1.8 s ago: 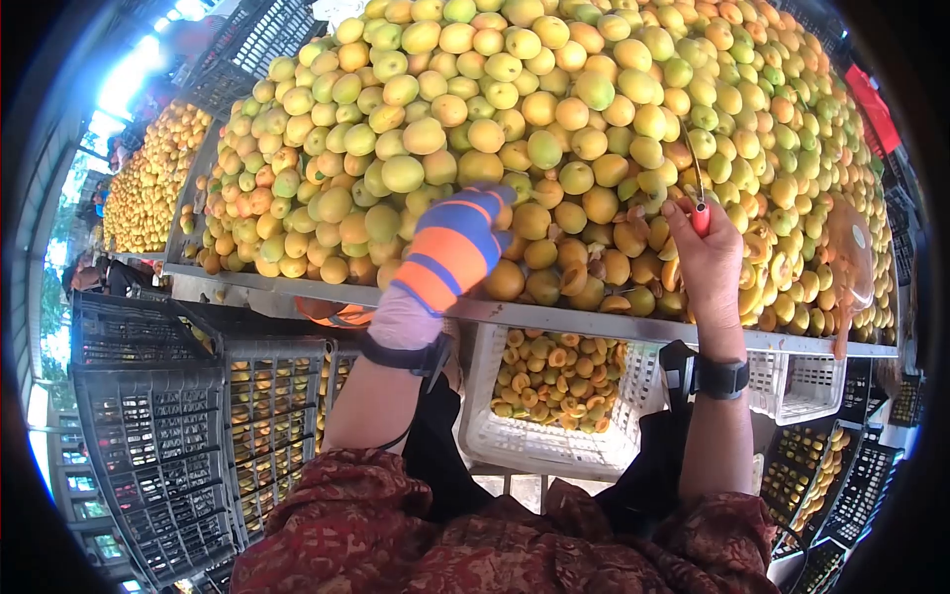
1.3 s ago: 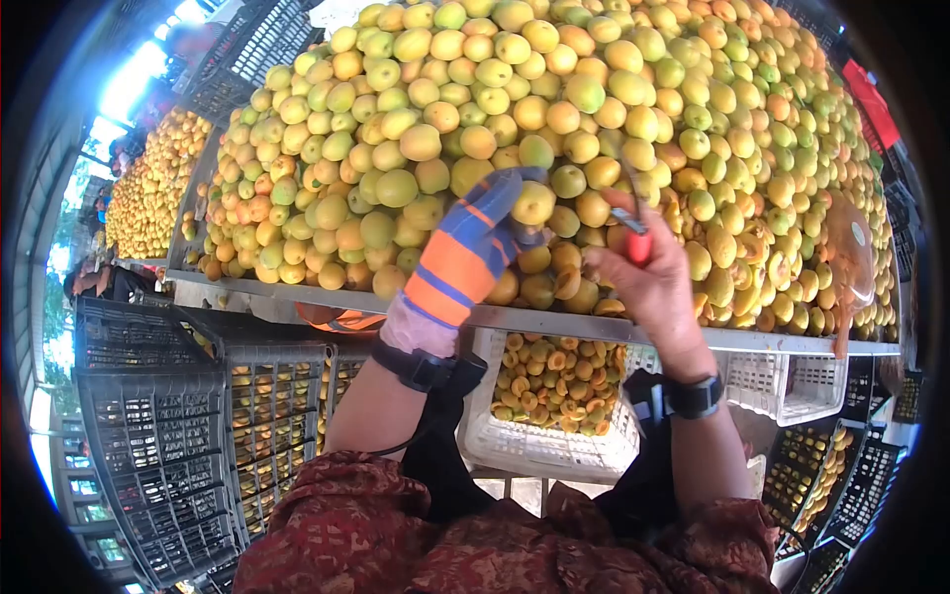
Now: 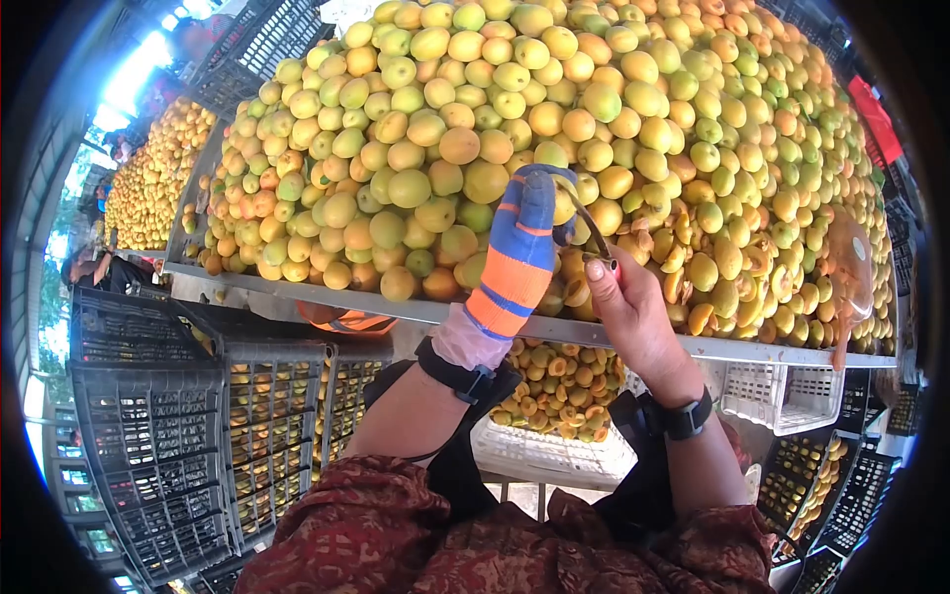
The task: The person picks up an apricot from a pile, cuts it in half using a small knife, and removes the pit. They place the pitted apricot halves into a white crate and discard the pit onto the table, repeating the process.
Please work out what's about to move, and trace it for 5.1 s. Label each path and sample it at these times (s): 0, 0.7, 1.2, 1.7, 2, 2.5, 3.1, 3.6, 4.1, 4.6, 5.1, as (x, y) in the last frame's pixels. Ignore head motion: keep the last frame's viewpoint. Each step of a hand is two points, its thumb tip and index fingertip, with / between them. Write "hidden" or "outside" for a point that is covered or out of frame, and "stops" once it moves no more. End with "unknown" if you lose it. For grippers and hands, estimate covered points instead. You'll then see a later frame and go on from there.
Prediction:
small curved knife with red handle: (603, 252) (619, 243) (638, 235) (629, 239) (609, 248) (669, 228) (658, 218) (673, 214) (660, 285) (685, 231) (632, 243)
yellow-orange apricot: (558, 202) (583, 182) (605, 201) (596, 197) (578, 188) (637, 233) (642, 233) (646, 232) hidden hidden hidden
yellow apricot: hidden hidden hidden hidden hidden hidden hidden hidden hidden (523, 167) (568, 185)
left hand: (536, 175)/(565, 180) (566, 183)/(606, 171) (586, 201)/(600, 183) (568, 193)/(599, 191) (543, 181)/(581, 184) (600, 200)/(618, 204) (616, 191)/(615, 206) (559, 171)/(578, 195) (532, 170)/(521, 154) (525, 170)/(514, 132) (540, 180)/(560, 157)
right hand: (590, 264)/(599, 289) (604, 255)/(597, 270) (624, 247)/(621, 274) (610, 252)/(620, 268) (594, 260)/(605, 279) (637, 240)/(660, 225) (639, 223)/(623, 235) (677, 215)/(643, 239) (669, 302)/(625, 308) (676, 241)/(653, 259) (630, 254)/(628, 284)

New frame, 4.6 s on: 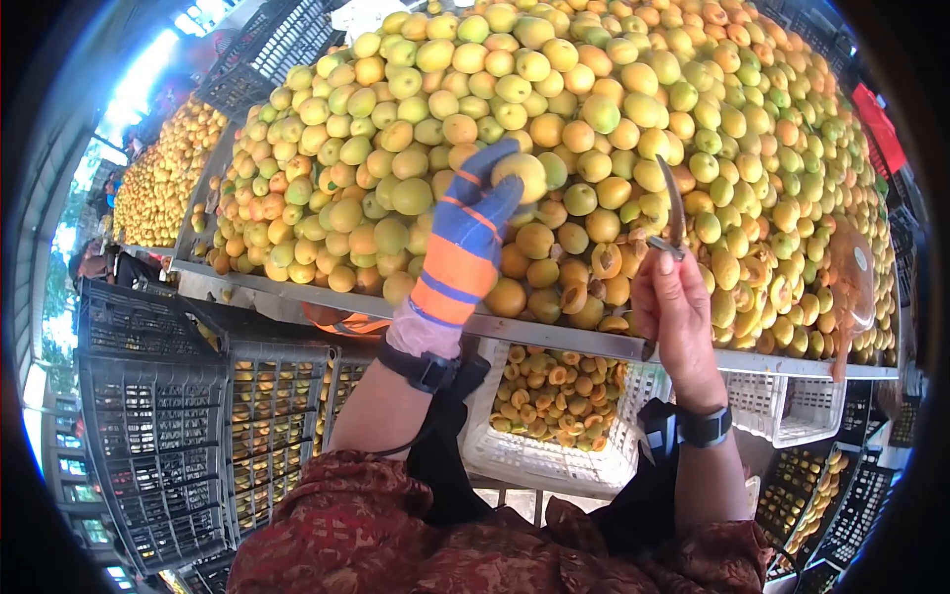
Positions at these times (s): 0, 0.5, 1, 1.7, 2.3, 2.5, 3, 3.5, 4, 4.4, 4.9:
small curved knife with red handle: (675, 241) (624, 252) (623, 262) (634, 258) (632, 259) (632, 254) (680, 240) (643, 246) (645, 233) (654, 219) (722, 186)
yellow apricot: (520, 178) (562, 196) (571, 208) (601, 218) (587, 208) (600, 215) (601, 211) (612, 255) (625, 251) (633, 249) (675, 182)
left hand: (521, 181)/(512, 144) (534, 191)/(555, 168) (569, 215)/(583, 187) (598, 219)/(610, 196) (579, 205)/(589, 186) (587, 218)/(605, 202) (568, 206)/(594, 195) (592, 209)/(612, 220) (612, 219)/(611, 225) (609, 221)/(609, 230) (587, 228)/(602, 238)
right hand: (667, 250)/(644, 268) (621, 263)/(620, 292) (611, 268)/(611, 303) (615, 268)/(613, 291) (618, 269)/(620, 295) (609, 266)/(618, 286) (647, 252)/(642, 228) (598, 266)/(630, 237) (636, 242)/(605, 257) (666, 229)/(636, 259) (685, 191)/(703, 196)

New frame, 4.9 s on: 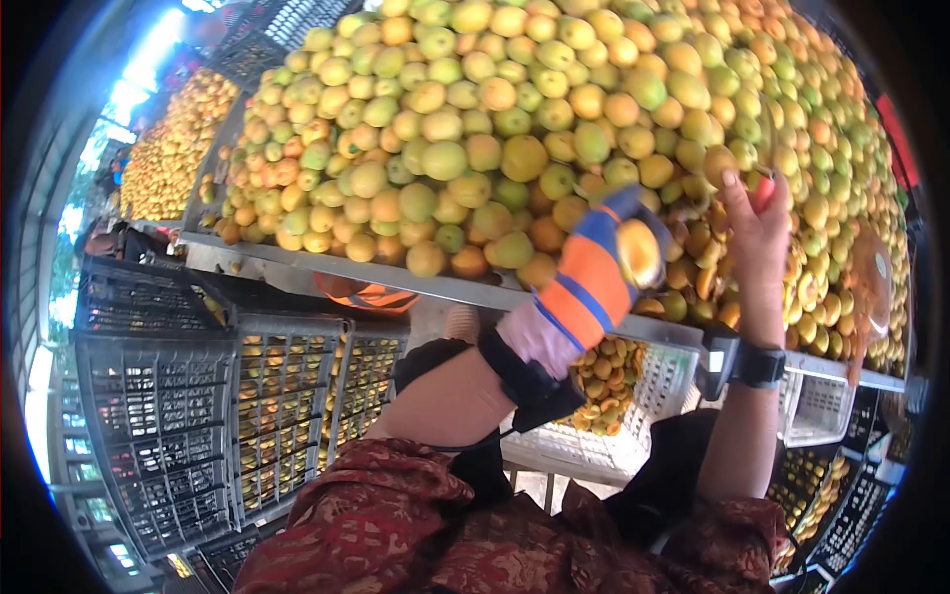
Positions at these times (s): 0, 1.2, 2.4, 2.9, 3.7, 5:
small curved knife with red handle: (767, 175) (706, 213) (641, 243) (664, 229) (692, 250) (679, 246)
large yellow apricot: (522, 157) (532, 155) (582, 183) (627, 181) (656, 205) (620, 171)
left hand: (636, 205)/(651, 216) (534, 180)/(518, 126) (535, 133)/(575, 115) (609, 158)/(623, 143) (648, 199)/(654, 181) (598, 155)/(634, 154)
right hand: (732, 176)/(747, 184) (671, 228)/(680, 213) (627, 257)/(626, 266) (644, 240)/(650, 262) (683, 265)/(668, 268) (667, 267)/(658, 292)

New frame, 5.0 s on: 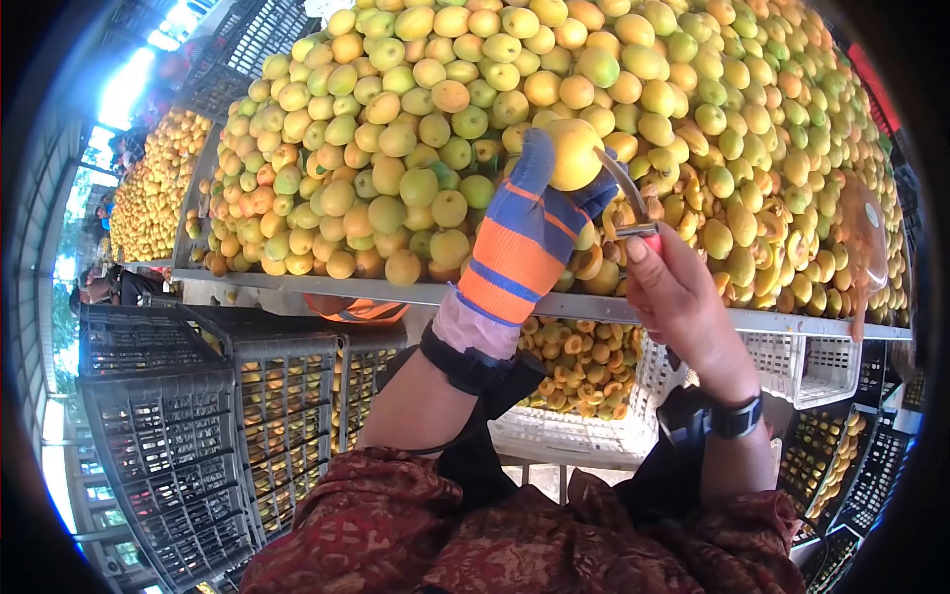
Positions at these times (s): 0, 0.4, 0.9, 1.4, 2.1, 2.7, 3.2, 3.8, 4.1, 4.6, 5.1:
small curved knife with red handle: (643, 223) (644, 225) (631, 234) (706, 183) (686, 213) (682, 186) (677, 172) (707, 175) (686, 176) (674, 188) (676, 179)
large yellow apricot: (570, 154) (593, 161) (609, 180) (648, 203) (645, 226) (655, 220) (662, 215) (688, 217) (644, 227) (633, 212) (635, 202)
left hand: (543, 142)/(585, 135) (573, 154)/(589, 142) (603, 179)/(604, 165) (634, 193)/(639, 177) (610, 176)/(622, 183) (644, 175)/(640, 186) (585, 158)/(592, 168) (615, 195)/(638, 209) (633, 214)/(634, 186) (585, 182)/(621, 181) (615, 170)/(625, 190)
right hand: (632, 246)/(628, 273) (622, 249)/(625, 262) (606, 245)/(621, 243) (677, 199)/(677, 183) (633, 221)/(660, 197) (674, 185)/(638, 207) (691, 179)/(649, 213) (717, 181)/(661, 212) (692, 177)/(641, 200) (620, 213)/(633, 197) (624, 209)/(650, 185)

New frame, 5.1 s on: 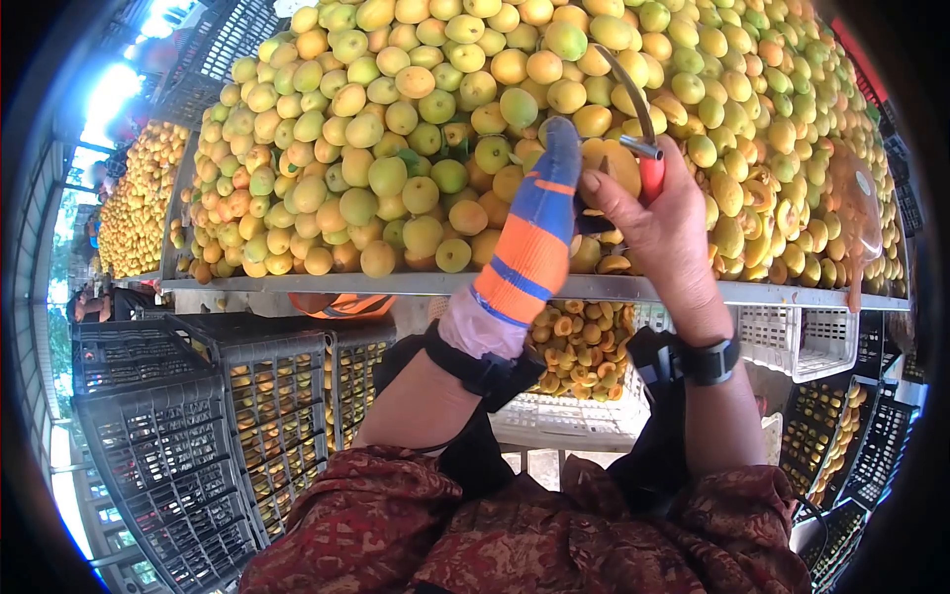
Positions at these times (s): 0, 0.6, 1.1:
small curved knife with red handle: (650, 147) (671, 178) (680, 179)
large yellow apricot: (609, 174) (633, 207) (630, 209)
left hand: (584, 142)/(598, 163) (646, 203)/(631, 187) (626, 188)/(626, 180)
right hand: (596, 181)/(623, 155) (620, 244)/(616, 169) (622, 245)/(612, 176)

